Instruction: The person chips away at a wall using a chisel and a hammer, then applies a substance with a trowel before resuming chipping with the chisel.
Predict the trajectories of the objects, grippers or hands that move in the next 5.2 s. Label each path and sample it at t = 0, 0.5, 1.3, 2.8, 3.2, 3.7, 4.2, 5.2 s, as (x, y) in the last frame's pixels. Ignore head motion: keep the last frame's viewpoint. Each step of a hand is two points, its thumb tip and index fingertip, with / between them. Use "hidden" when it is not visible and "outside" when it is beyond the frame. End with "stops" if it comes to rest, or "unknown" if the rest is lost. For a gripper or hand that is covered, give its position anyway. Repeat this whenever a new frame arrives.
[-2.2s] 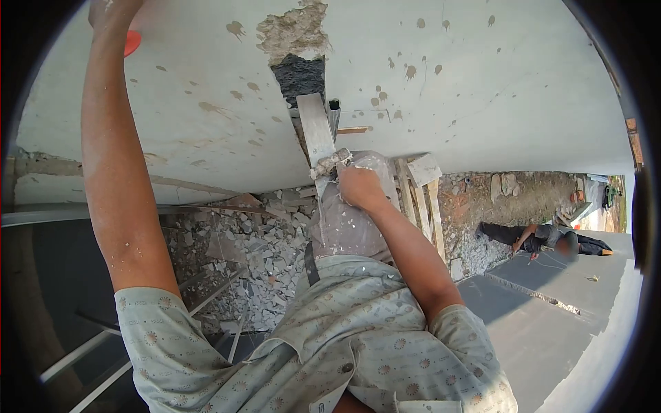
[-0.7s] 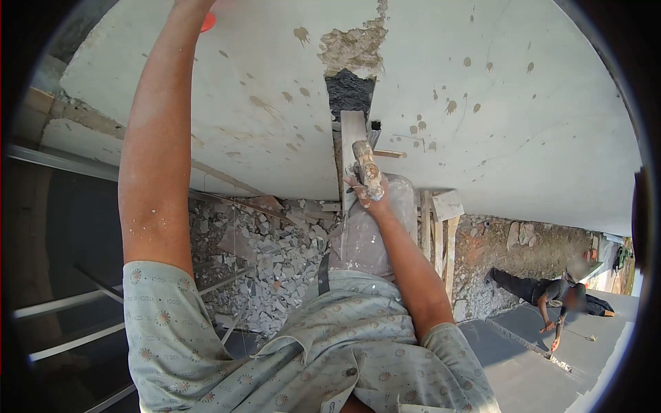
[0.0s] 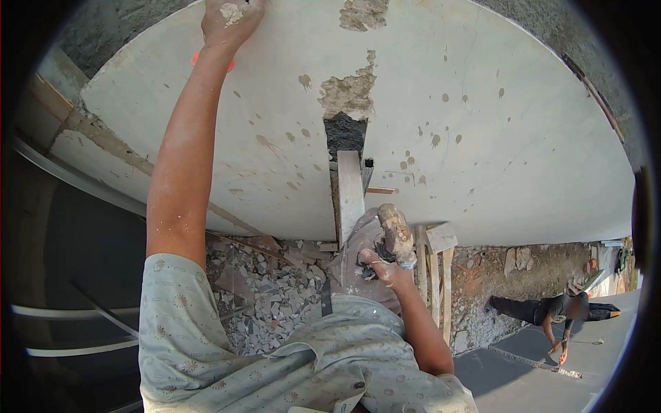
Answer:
chisel with orange hand guard: (228, 62) (226, 64) (362, 147) (401, 108) (407, 96) (404, 120) (404, 115) (387, 121)
hammer with black-wrapped handle: (393, 237) (380, 252) (423, 258) (459, 234) (539, 359) (568, 301) (468, 223) (494, 339)
left hand: outside outside (358, 99)/(377, 104) (369, 71)/(378, 77) (367, 70)/(384, 75) (368, 89)/(382, 86) (360, 85)/(373, 80) (351, 88)/(363, 81)
right hand: (365, 251)/(378, 238) (358, 266)/(367, 262) (390, 279)/(398, 266) (437, 251)/(446, 238) (528, 347)/(521, 304) (548, 332)/(551, 268) (441, 235)/(451, 227) (474, 363)/(490, 329)

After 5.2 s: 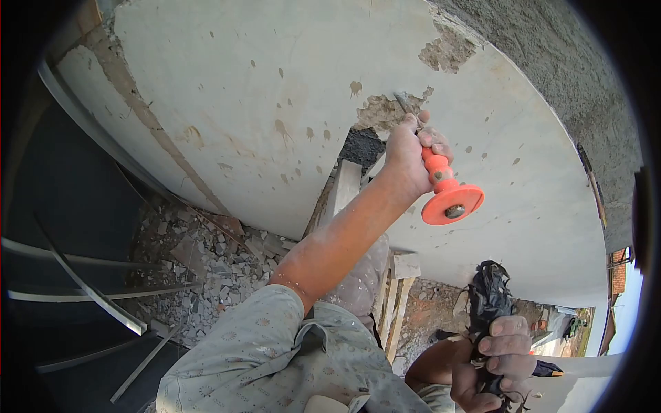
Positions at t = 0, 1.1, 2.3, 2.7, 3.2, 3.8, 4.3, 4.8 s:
chisel with orange hand guard: (432, 160) (446, 146) (438, 159) (437, 154) (435, 144) (440, 135) (447, 126) (436, 152)
hammer with black-wrapped handle: (498, 356) (492, 253) (487, 281) (509, 364) (515, 357) (504, 255) (510, 225) (568, 330)
left hand: (410, 118)/(426, 117) (421, 114)/(433, 112) (414, 122)/(432, 122) (411, 114)/(431, 113) (408, 110)/(425, 108) (410, 105)/(425, 100) (417, 107)/(421, 101) (410, 110)/(430, 112)
right hand: (484, 372)/(494, 350) (464, 258)/(471, 250) (468, 291)/(474, 280) (510, 388)/(521, 370) (521, 384)/(524, 371) (481, 263)/(485, 250) (481, 236)/(484, 238) (553, 331)/(536, 320)

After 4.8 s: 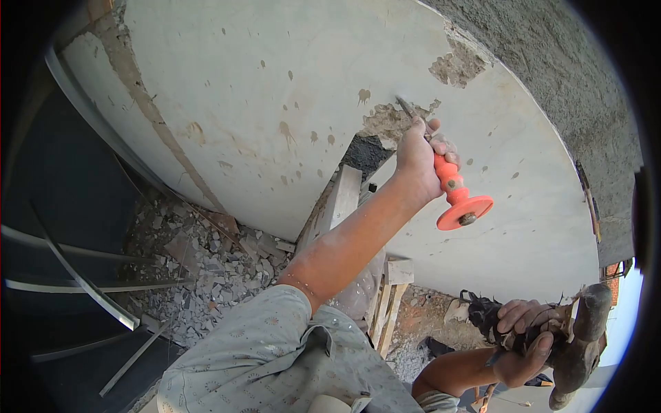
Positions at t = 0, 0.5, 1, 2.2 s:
chisel with orange hand guard: (441, 165) (436, 164) (444, 154) (456, 135)
hammer with black-wrapped handle: (560, 339) (479, 278) (497, 273) (575, 339)
left hand: (418, 122)/(438, 126) (413, 117)/(433, 120) (417, 118)/(434, 119) (426, 114)/(437, 109)
right hand: (545, 340)/(529, 329) (459, 275)/(466, 264) (480, 272)/(484, 265) (588, 341)/(578, 323)

